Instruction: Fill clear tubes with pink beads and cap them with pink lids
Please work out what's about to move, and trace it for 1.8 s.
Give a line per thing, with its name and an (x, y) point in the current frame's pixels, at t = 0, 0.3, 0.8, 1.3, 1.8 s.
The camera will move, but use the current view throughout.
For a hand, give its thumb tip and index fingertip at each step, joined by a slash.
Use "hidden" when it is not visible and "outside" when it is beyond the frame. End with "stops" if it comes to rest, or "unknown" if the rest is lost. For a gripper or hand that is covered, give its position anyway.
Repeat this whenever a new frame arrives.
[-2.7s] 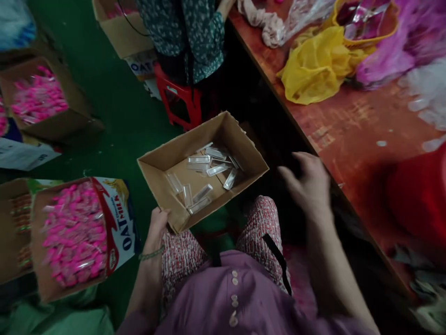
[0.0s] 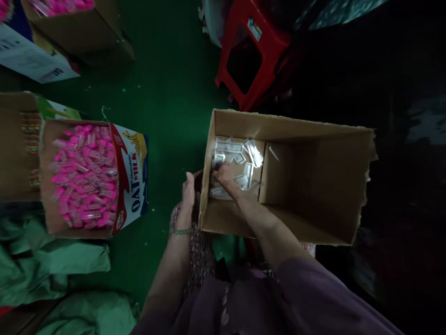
clear plastic tube: hidden hidden (222, 171) (242, 188) (247, 205)
right hand: (213, 170)/(219, 167) (216, 169)/(219, 170) (218, 162)/(221, 167) (243, 180)/(236, 175) (258, 215)/(248, 200)

